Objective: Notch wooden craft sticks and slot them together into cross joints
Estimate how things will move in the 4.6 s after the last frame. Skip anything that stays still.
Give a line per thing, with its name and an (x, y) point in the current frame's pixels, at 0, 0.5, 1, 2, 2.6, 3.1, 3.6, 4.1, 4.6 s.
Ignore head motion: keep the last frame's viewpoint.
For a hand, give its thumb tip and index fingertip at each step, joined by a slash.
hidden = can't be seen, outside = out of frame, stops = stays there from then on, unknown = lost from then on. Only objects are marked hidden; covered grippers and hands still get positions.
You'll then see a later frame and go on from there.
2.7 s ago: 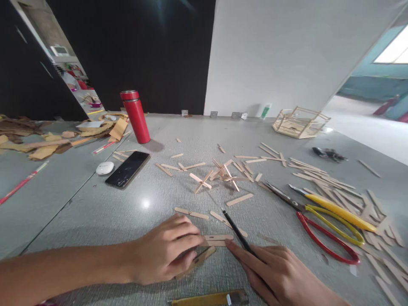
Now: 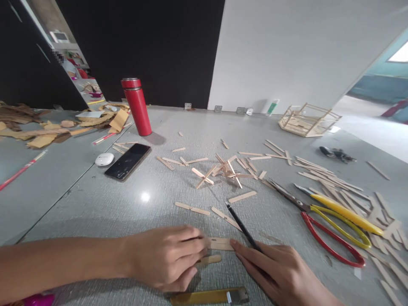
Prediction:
black pen: (245, 231) (285, 240) (285, 251) (286, 276) (281, 186) (284, 199) (296, 271) (255, 269) (258, 270)
plain wooden craft stick: (219, 247) (222, 247) (222, 247) (222, 248) (222, 248) (223, 253) stops
notched wooden craft stick: hidden hidden hidden hidden (256, 167) (263, 161) (236, 213) (217, 239) (215, 238)
left hand: (197, 267)/(210, 256) (197, 265)/(210, 256) (198, 266)/(213, 255) (200, 265)/(213, 255) (200, 265)/(212, 257) (199, 268)/(212, 260) (198, 271)/(210, 264) (197, 269)/(203, 267) (195, 270)/(204, 265)
right hand: (248, 259)/(230, 242) (262, 253)/(250, 231) unknown

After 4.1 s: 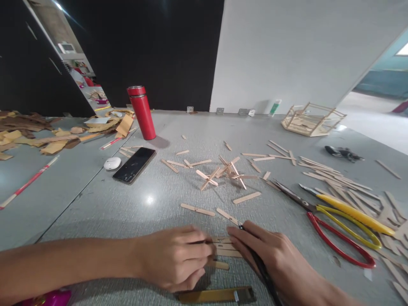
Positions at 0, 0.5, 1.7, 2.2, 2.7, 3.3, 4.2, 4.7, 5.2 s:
black pen: (261, 269) (265, 269) (272, 270) (285, 274) (276, 277) (266, 280) (265, 273) (267, 275) (319, 262)
craft stick with a center slot: (224, 247) (224, 246) (220, 242) (200, 217) (185, 210) stops
plain wooden craft stick: (227, 253) (228, 255) (229, 258) (233, 255) (224, 245) (218, 247) (223, 243) (223, 243) (228, 244)
darker wooden craft stick: (216, 264) (216, 266) (217, 267) (222, 258) (221, 250) (219, 253) (217, 259) stops
notched wooden craft stick: (222, 240) (221, 238) (222, 228) (232, 238) (225, 240) (220, 237) (223, 237) (224, 237) (227, 238)
left hand: (204, 269)/(210, 267) (202, 269)/(211, 265) (204, 265)/(212, 255) (205, 287)/(219, 259) (208, 280)/(216, 249) (204, 278)/(216, 258) (205, 259)/(216, 252) (204, 259)/(221, 247) (207, 260)/(221, 249)
right hand: (237, 243)/(232, 249) (235, 239)/(232, 252) (238, 232)/(237, 240) (247, 240)/(253, 256) unknown

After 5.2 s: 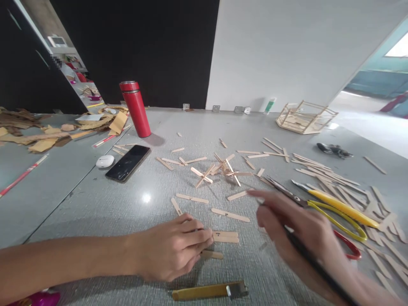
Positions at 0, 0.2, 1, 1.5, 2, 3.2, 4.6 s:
black pen: (307, 254) (309, 252) (274, 265) (265, 242) (260, 237) stops
right hand: (257, 212)/(251, 209) (251, 206)/(252, 218) (234, 239)/(236, 246) (218, 231)/(230, 241) (215, 226)/(232, 243) (216, 226)/(237, 245) (217, 224)/(237, 244)

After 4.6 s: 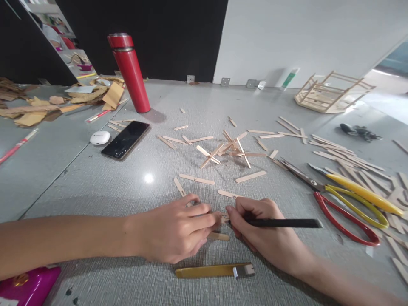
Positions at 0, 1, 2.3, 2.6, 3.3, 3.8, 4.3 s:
left hand: (209, 237)/(220, 227) (208, 236)/(218, 228) (207, 237)/(220, 228) (207, 238)/(216, 234) (207, 239)/(212, 235) (207, 239)/(213, 235) (207, 238)/(218, 229)

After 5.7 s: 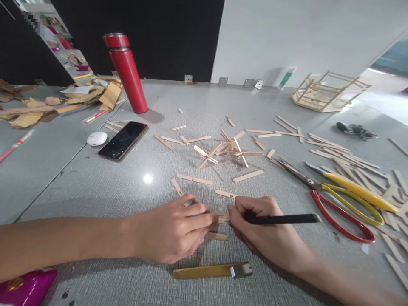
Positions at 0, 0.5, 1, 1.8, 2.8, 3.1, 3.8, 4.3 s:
black pen: (275, 219) (276, 218) (275, 219) (273, 216) (268, 215) (267, 213) (268, 215) (269, 216)
left hand: (204, 238)/(212, 235) (204, 238)/(213, 235) (204, 238)/(212, 233) (204, 237)/(216, 229) (204, 238)/(211, 237) (204, 236)/(210, 236) (205, 237)/(218, 229) (205, 236)/(218, 229)
right hand: (227, 206)/(250, 229) (226, 205)/(245, 230) (226, 205)/(248, 229) (224, 203)/(242, 227) (221, 203)/(240, 226) (221, 202)/(240, 225) (223, 205)/(243, 227) (224, 206)/(244, 230)

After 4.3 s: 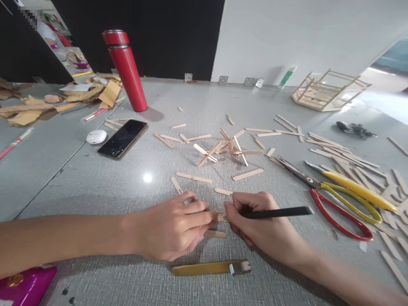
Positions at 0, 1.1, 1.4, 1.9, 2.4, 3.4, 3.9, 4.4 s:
left hand: (205, 233)/(218, 227) (204, 234)/(215, 229) (204, 234)/(214, 232) (205, 235)/(213, 233) (205, 234)/(211, 233) (205, 235)/(214, 228) (206, 235)/(213, 233) (205, 236)/(213, 235)

